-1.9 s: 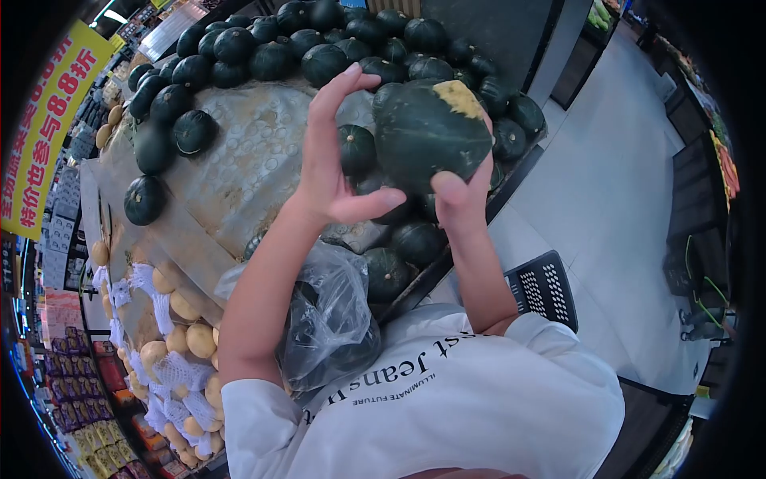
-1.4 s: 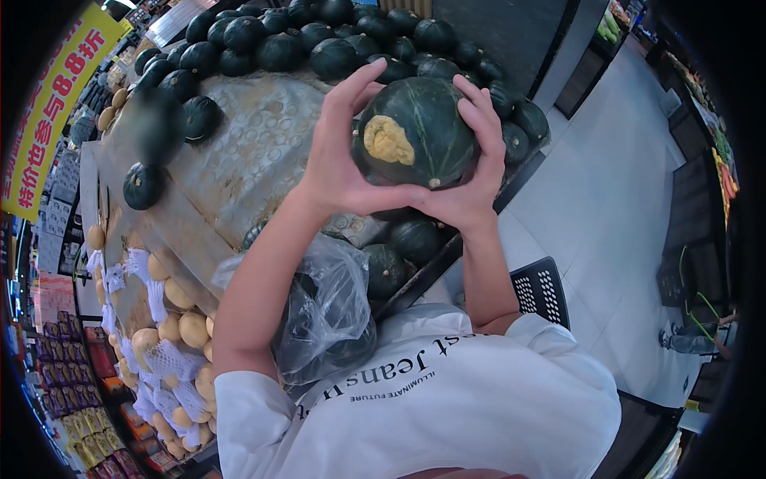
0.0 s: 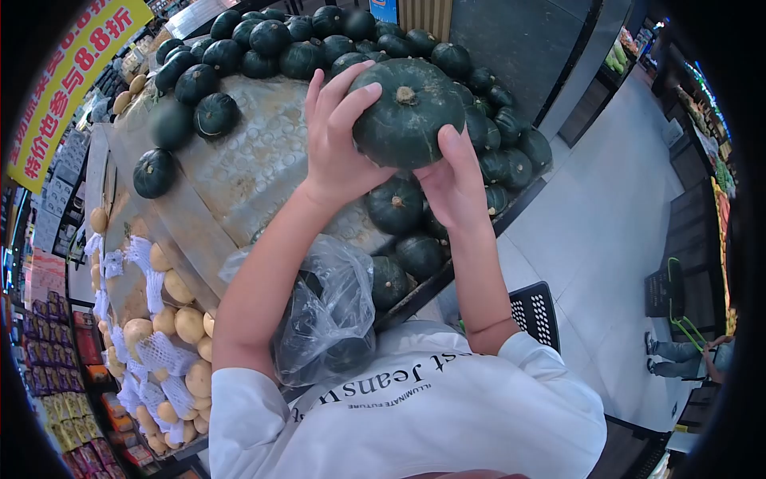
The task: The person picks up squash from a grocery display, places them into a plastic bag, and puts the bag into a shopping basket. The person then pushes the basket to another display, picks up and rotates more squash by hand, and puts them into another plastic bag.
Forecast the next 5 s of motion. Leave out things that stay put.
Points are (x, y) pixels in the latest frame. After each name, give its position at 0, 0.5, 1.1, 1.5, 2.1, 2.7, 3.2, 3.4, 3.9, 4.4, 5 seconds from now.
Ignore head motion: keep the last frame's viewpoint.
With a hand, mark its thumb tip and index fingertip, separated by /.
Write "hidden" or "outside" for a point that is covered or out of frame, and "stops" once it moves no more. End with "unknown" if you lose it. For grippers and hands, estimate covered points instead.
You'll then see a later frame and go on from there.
dark green squash with a yellow patch: (409, 114) (382, 197) (385, 176) (407, 171) (387, 161) (363, 133) (361, 152) (350, 142) (332, 153) (331, 157) (285, 162)
left hand: (414, 149)/(380, 86) (381, 111)/(353, 80) (393, 118)/(377, 102) (360, 101)/(369, 84) (389, 172)/(398, 114) (373, 148)/(358, 107) (372, 162)/(350, 120) (362, 155)/(331, 110) (340, 165)/(311, 112) (346, 169)/(316, 121) (293, 171)/(259, 129)
right hand: (437, 127)/(428, 84) (408, 177)/(376, 176) (421, 156)/(378, 157) (449, 152)/(392, 145) (433, 143)/(382, 140) (405, 115)/(415, 82) (397, 114)/(404, 85) (361, 148)/(369, 101) (379, 146)/(374, 93) (381, 99)/(395, 68) (313, 277)/(291, 250)

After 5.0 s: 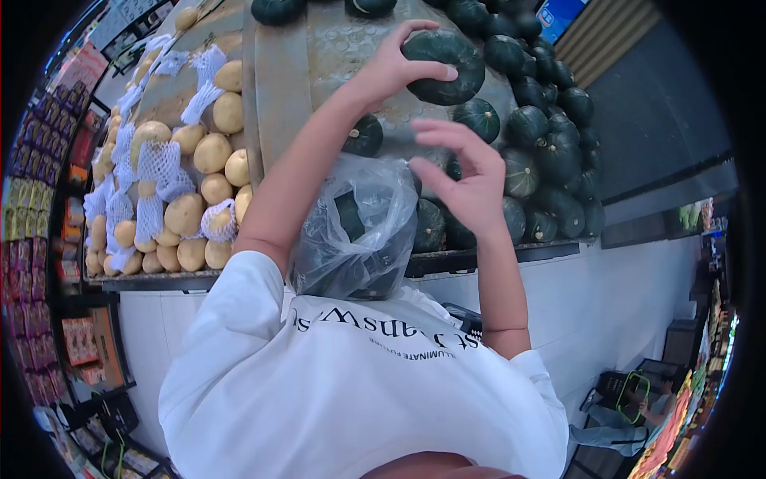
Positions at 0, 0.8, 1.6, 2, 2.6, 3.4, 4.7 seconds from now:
dark green squash with a yellow patch: (443, 67) (281, 168) (261, 211) (266, 225) (292, 188) (343, 158) (346, 158)
clear plastic bag of squash: (357, 230) (324, 244) (314, 261) (317, 262) (325, 231) (361, 231) (345, 221)
left hand: (451, 78)/(437, 29) (277, 190)/(267, 118) (272, 222)/(247, 173) (291, 244)/(245, 193) (310, 207)/(261, 144) (355, 185)/(322, 112) (271, 196)/(279, 211)
right hand: (413, 167)/(415, 130) (344, 148)/(325, 113) (303, 209)/(239, 195) (310, 225)/(234, 216) (330, 109)/(305, 94) (372, 121)/(360, 107) (362, 119)/(369, 121)

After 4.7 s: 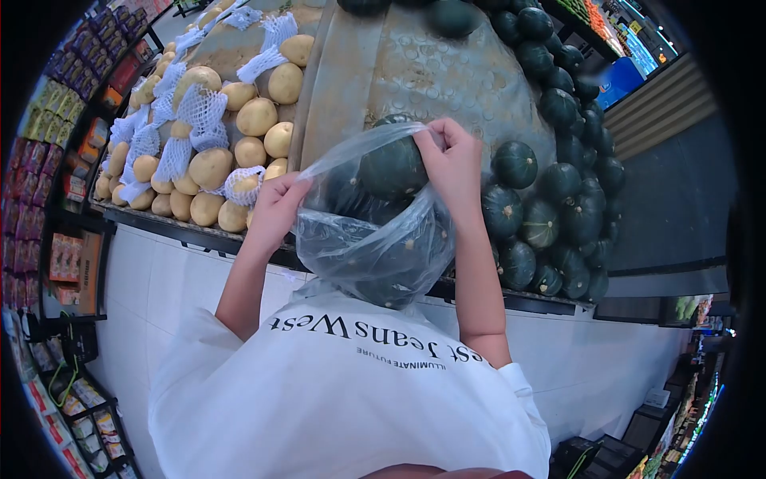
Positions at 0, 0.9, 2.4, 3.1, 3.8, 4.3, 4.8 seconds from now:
clear plastic bag of squash: (375, 222) (414, 265) (395, 445) (461, 464) (419, 420) (408, 390) (403, 378)
left hand: (308, 176)/(311, 193) (440, 288)/(424, 305) (363, 416)/(393, 389) (465, 445)/(482, 444) (398, 405)/(399, 405) (381, 388)/(385, 387) (375, 387)/(383, 388)
right hand: (419, 130)/(423, 134) (375, 298)/(381, 275) (412, 438)/(423, 443) (472, 451)/(474, 452) (392, 411)/(393, 405) (382, 385)/(379, 384) (378, 380)/(378, 381)

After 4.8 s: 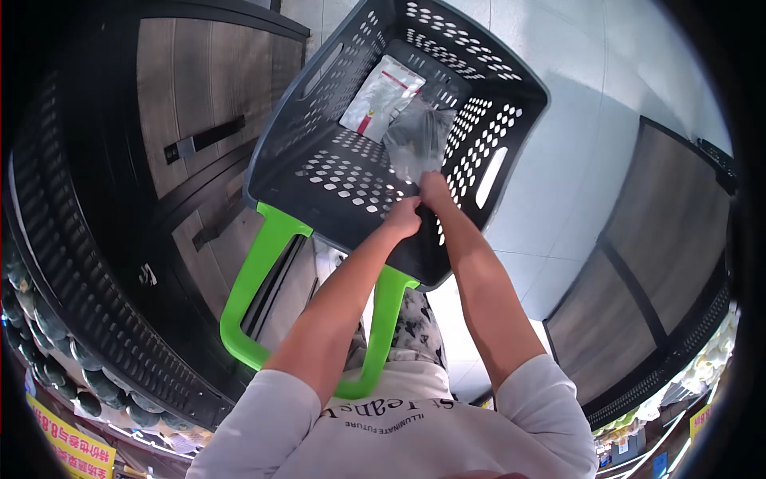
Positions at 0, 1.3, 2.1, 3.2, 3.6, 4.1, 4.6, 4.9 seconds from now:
clear plastic bag of squash: (419, 141) (339, 423) (438, 433) (475, 425) (471, 430) (442, 426) (420, 430) (410, 436)
black shopping basket with a green handle: (397, 134) (347, 348) (408, 385) (450, 379) (442, 391) (422, 398) (406, 407) (397, 417)
left hand: (414, 216)/(425, 194) (362, 432)/(342, 410) (462, 428)/(451, 422) (544, 424)/(533, 407) (539, 419)/(526, 409) (475, 431)/(462, 421) (427, 441)/(420, 432) (414, 446)/(408, 439)
right hand: (419, 186)/(423, 184) (398, 425)/(407, 411) (478, 429)/(484, 418) (545, 405)/(537, 409) (525, 407)/(508, 420) (436, 421)/(423, 427) (394, 428)/(391, 429) (386, 432)/(383, 433)

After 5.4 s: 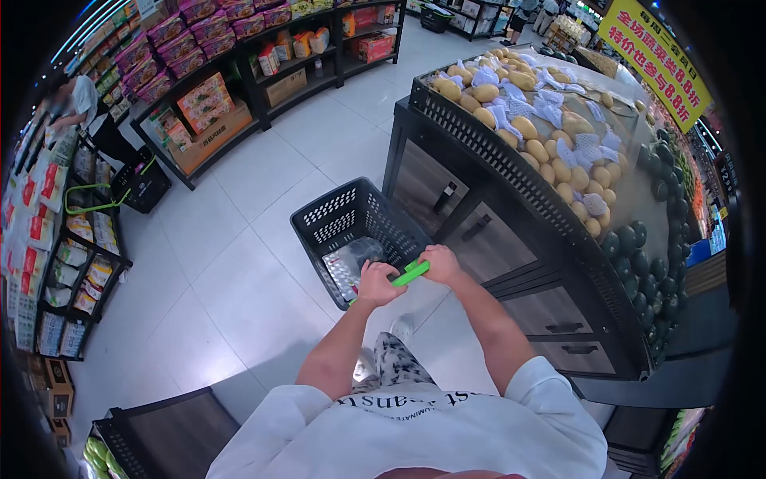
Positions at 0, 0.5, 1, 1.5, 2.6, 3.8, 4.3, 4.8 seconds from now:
clear plastic bag of squash: (363, 254) (342, 185) (342, 134) (333, 100) (386, 65) (440, 47) (465, 49) (480, 47)
black shopping basket with a green handle: (359, 242) (333, 172) (332, 123) (333, 90) (389, 58) (443, 44) (468, 45) (482, 44)
left hand: (404, 289)/(396, 278) (346, 220)/(341, 209) (312, 167)/(310, 159) (300, 120)/(305, 116) (362, 63)/(360, 66) (426, 44)/(422, 47) (449, 45)/(445, 48) (464, 42)/(461, 44)
right hand: (419, 271)/(421, 265) (365, 222)/(374, 215) (325, 159)/(338, 171) (310, 115)/(321, 125) (363, 62)/(370, 71) (425, 41)/(430, 50) (453, 40)/(457, 48) (468, 38)/(471, 46)

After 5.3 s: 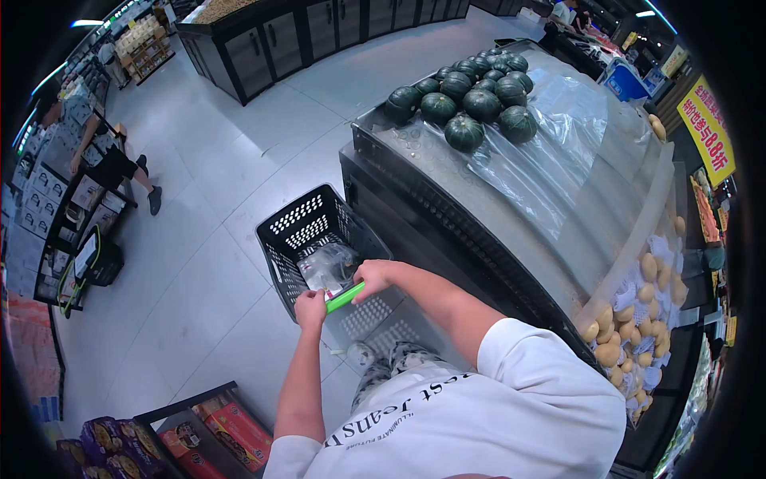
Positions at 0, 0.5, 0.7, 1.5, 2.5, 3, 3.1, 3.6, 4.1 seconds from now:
clear plastic bag of squash: (334, 263) (311, 217) (307, 207) (305, 171) (321, 125) (335, 105) (339, 102) (370, 88) (390, 81)
black shopping basket with a green handle: (320, 249) (299, 209) (295, 201) (292, 161) (323, 115) (344, 96) (348, 93) (378, 81) (396, 75)
left hand: (321, 289)/(316, 295) (294, 261)/(290, 262) (285, 256)/(282, 252) (245, 205)/(241, 200) (282, 129)/(282, 128) (316, 104)/(316, 104) (322, 101)/(320, 102) (350, 87)/(348, 90) (371, 82)/(369, 84)
right hand: (357, 304)/(364, 288) (326, 273)/(332, 263) (325, 270)/(332, 261) (265, 219)/(279, 222) (279, 144)/(289, 150) (316, 118)/(328, 122) (321, 115)/(333, 120) (349, 95)/(358, 100) (374, 86)/(383, 91)

